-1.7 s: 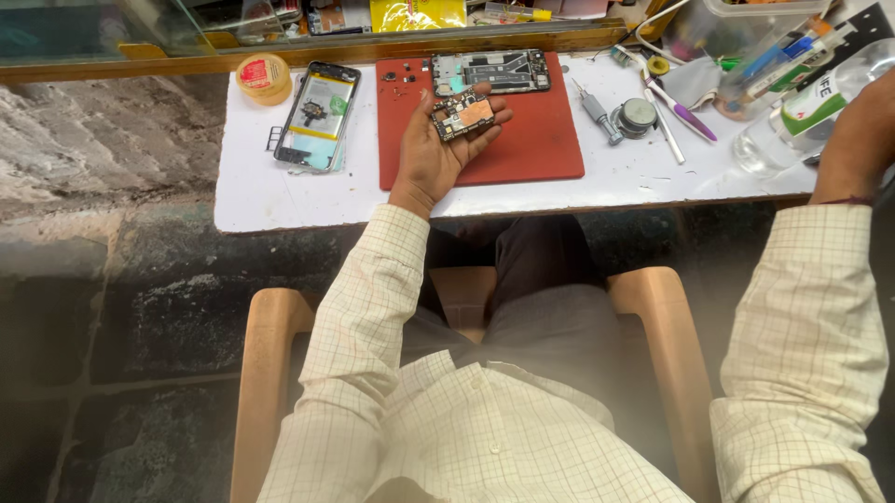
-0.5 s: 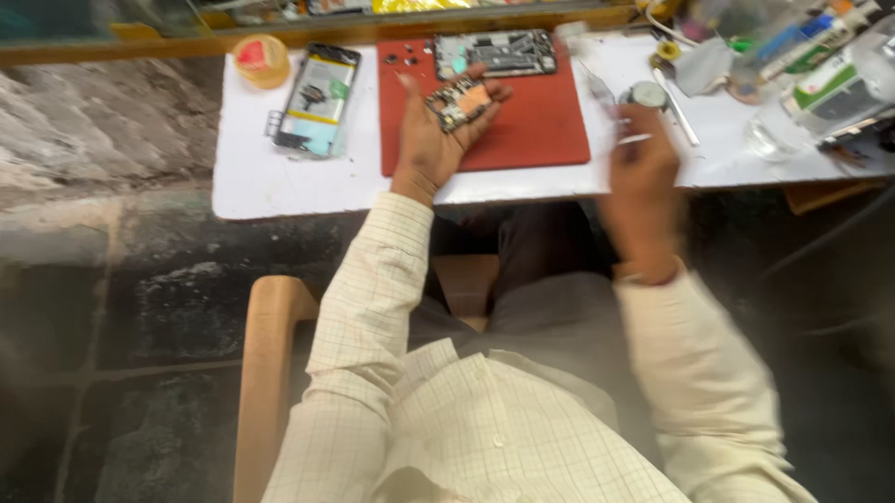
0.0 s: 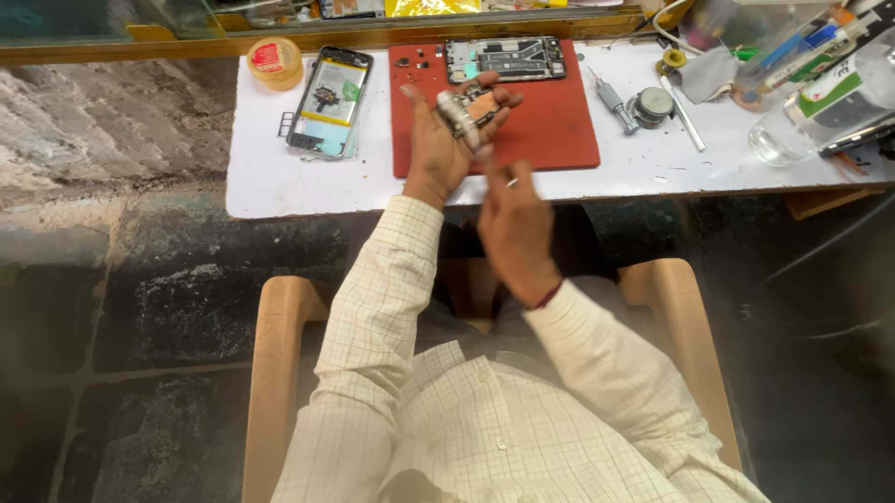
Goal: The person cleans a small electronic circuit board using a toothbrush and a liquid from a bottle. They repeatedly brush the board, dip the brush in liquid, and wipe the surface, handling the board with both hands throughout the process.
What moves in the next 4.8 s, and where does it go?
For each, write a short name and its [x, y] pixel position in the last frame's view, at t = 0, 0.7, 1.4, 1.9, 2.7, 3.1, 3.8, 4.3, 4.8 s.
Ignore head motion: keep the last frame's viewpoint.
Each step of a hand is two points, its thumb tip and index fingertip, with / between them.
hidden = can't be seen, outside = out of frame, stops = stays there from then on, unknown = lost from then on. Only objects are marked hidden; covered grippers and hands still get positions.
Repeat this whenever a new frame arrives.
purple and white toothbrush: [484, 156] [488, 153] [475, 149] [500, 149] [510, 168] [475, 165] [529, 141] [484, 188] [488, 186]
left hand: [398, 85]/[491, 79] [393, 84]/[493, 82] [401, 82]/[492, 84] [417, 77]/[492, 82] [415, 81]/[488, 87] [418, 80]/[490, 87] [426, 79]/[488, 92] [413, 87]/[489, 88] [415, 90]/[478, 89]
right hand: [498, 185]/[490, 141] [493, 184]/[482, 147] [485, 188]/[479, 145] [512, 184]/[504, 146] [520, 193]/[517, 155] [488, 193]/[484, 153] [524, 178]/[523, 137] [494, 221]/[488, 186] [496, 215]/[490, 176]

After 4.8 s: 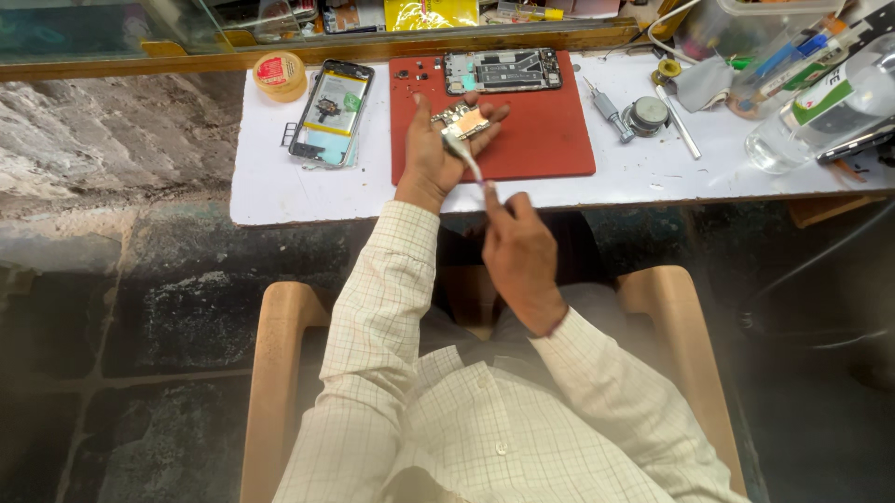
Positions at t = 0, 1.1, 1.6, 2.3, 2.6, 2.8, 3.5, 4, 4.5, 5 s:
purple and white toothbrush: [485, 189] [520, 159] [520, 158] [482, 163] [502, 151] [516, 147] [474, 167] [485, 179] [499, 152] [515, 154]
left hand: [415, 96]/[477, 95] [413, 89]/[479, 89] [411, 87]/[480, 88] [408, 87]/[490, 85] [412, 87]/[492, 88] [414, 87]/[489, 91] [408, 87]/[500, 97] [401, 89]/[490, 101] [407, 90]/[489, 95] [405, 88]/[490, 91]
right hand: [494, 217]/[488, 179] [522, 194]/[519, 157] [520, 196]/[518, 161] [491, 195]/[488, 157] [507, 184]/[506, 146] [518, 183]/[513, 142] [486, 200]/[479, 165] [494, 213]/[486, 178] [500, 184]/[496, 148] [524, 183]/[519, 148]

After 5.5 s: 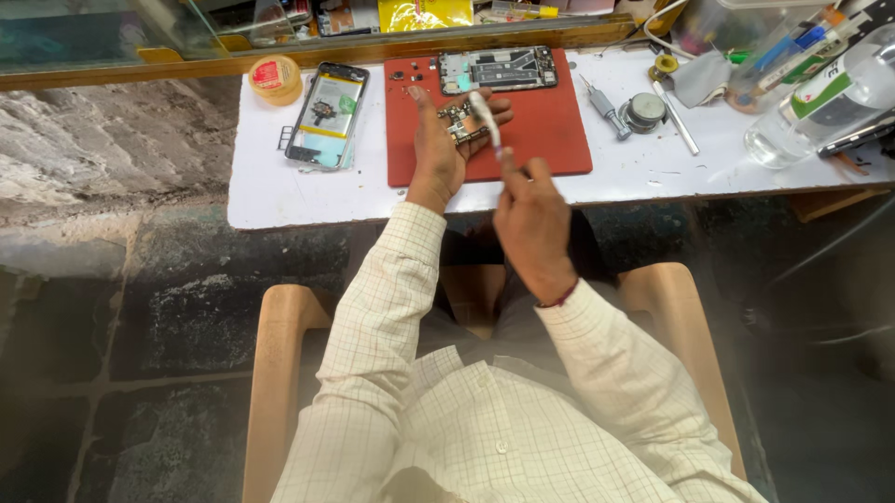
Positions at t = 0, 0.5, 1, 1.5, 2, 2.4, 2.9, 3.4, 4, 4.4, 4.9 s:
purple and white toothbrush: [503, 155] [500, 149] [513, 147] [607, 143] [534, 218] [513, 256] [522, 163] [499, 174] [496, 150] [484, 192] [473, 165]
left hand: [406, 88]/[487, 92] [398, 91]/[488, 92] [400, 91]/[479, 89] [398, 91]/[479, 86] [397, 81]/[466, 94] [400, 76]/[473, 91] [398, 91]/[474, 89] [394, 90]/[473, 88] [393, 94]/[484, 101] [386, 94]/[479, 98] [385, 93]/[477, 99]
right hand: [506, 187]/[500, 151] [513, 176]/[505, 142] [518, 172]/[516, 144] [611, 172]/[612, 146] [557, 226]/[542, 211] [544, 270]/[525, 250] [527, 195]/[522, 162] [505, 201]/[501, 163] [500, 186]/[493, 151] [498, 224]/[488, 191] [485, 196]/[477, 160]

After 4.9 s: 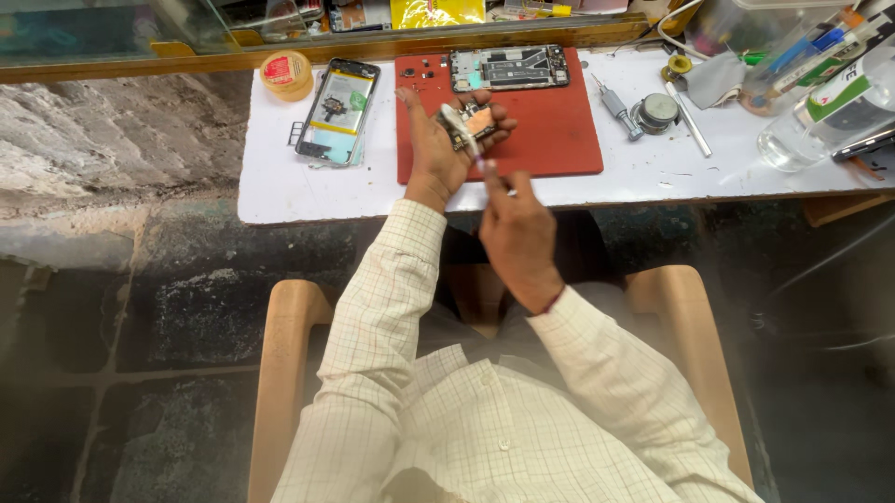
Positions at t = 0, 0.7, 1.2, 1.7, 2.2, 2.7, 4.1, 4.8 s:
small circuit board with copper shield: [468, 123] [467, 122] [467, 114] [468, 119] [466, 121] [471, 126] [487, 128] [490, 132]
purple and white toothbrush: [482, 165] [518, 167] [489, 191] [479, 227] [418, 287] [326, 380] [700, 116] [700, 116]
left hand: [396, 91]/[488, 98] [401, 88]/[491, 93] [396, 88]/[482, 89] [396, 87]/[487, 92] [396, 86]/[491, 91] [442, 93]/[495, 91] [453, 86]/[485, 94] [457, 86]/[486, 99]
right hand: [494, 196]/[487, 160] [522, 200]/[516, 167] [504, 223]/[499, 188] [486, 266]/[474, 250] [479, 390]/[452, 385] [511, 357]/[473, 328] [519, 131]/[521, 115] [506, 137]/[514, 121]

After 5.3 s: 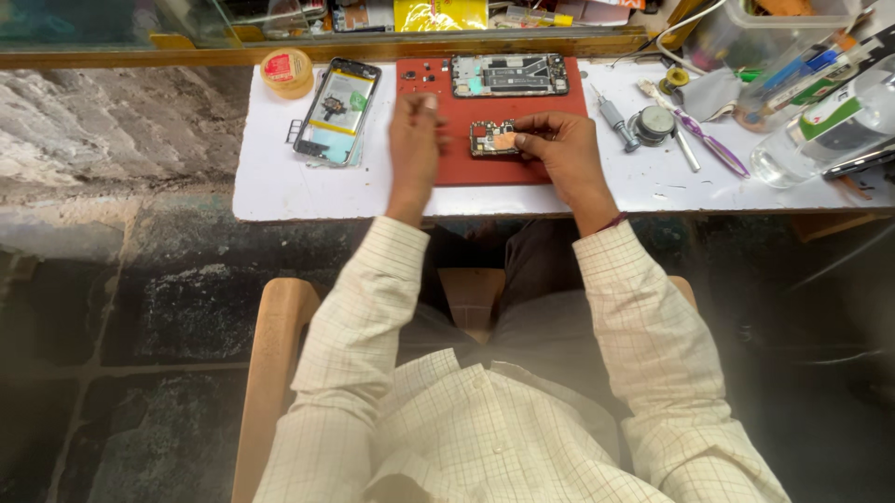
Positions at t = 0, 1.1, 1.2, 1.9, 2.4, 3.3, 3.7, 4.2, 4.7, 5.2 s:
purple and white toothbrush: [695, 130] [695, 130] [695, 130] [695, 130] [698, 120] [736, 126] hidden hidden hidden [605, 320]
tiny phone camera module: [408, 75] [408, 68] [409, 69] [408, 65] [398, 56] [442, 137] [444, 145] stops
left hand: [431, 103]/[438, 104] [411, 66]/[408, 60] [412, 68]/[408, 62] [410, 74]/[405, 70] [394, 57]/[388, 51] [443, 135]/[440, 132] [444, 142]/[440, 139] [439, 146]/[441, 138] stops
right hand: [517, 138]/[515, 124] [504, 147]/[513, 126] [505, 146]/[513, 125] [521, 135]/[524, 119] [635, 83]/[650, 70] [784, 93]/[782, 79] outside outside [888, 128]/[864, 138] [631, 260]/[612, 274]

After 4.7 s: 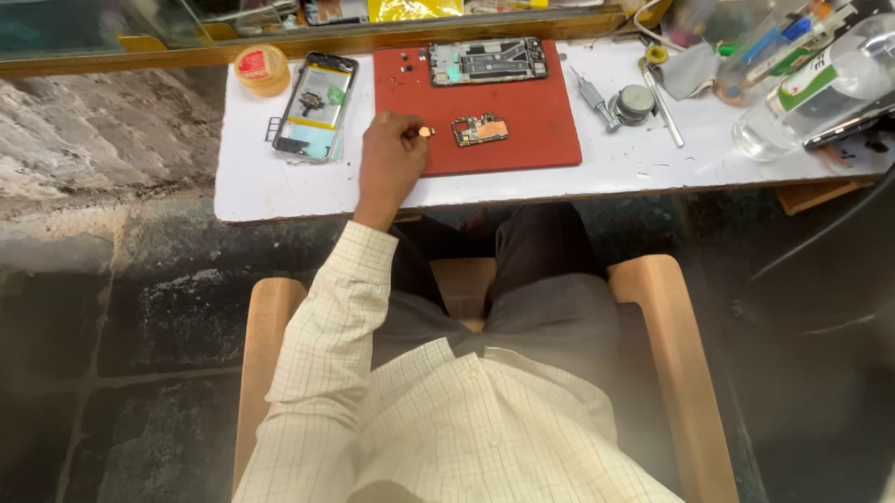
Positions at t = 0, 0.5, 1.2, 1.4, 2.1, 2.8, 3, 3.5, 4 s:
purple and white toothbrush: hidden [580, 297] [462, 174] [455, 164] [466, 182] [455, 166] [447, 163] [468, 175] [572, 103]
left hand: [417, 129]/[418, 120] [418, 132]/[418, 124] [424, 136]/[420, 128] [426, 134]/[423, 129] [422, 126]/[420, 126] [411, 130]/[400, 91] [411, 128]/[396, 86] [409, 128]/[398, 90] [421, 125]/[406, 90]
right hand: [861, 88]/[838, 99] [605, 235]/[587, 250] [478, 211]/[476, 181] [466, 201]/[468, 167] [485, 206]/[482, 182] [471, 195]/[466, 164] [468, 193]/[463, 161] [499, 197]/[492, 181] [575, 126]/[580, 105]

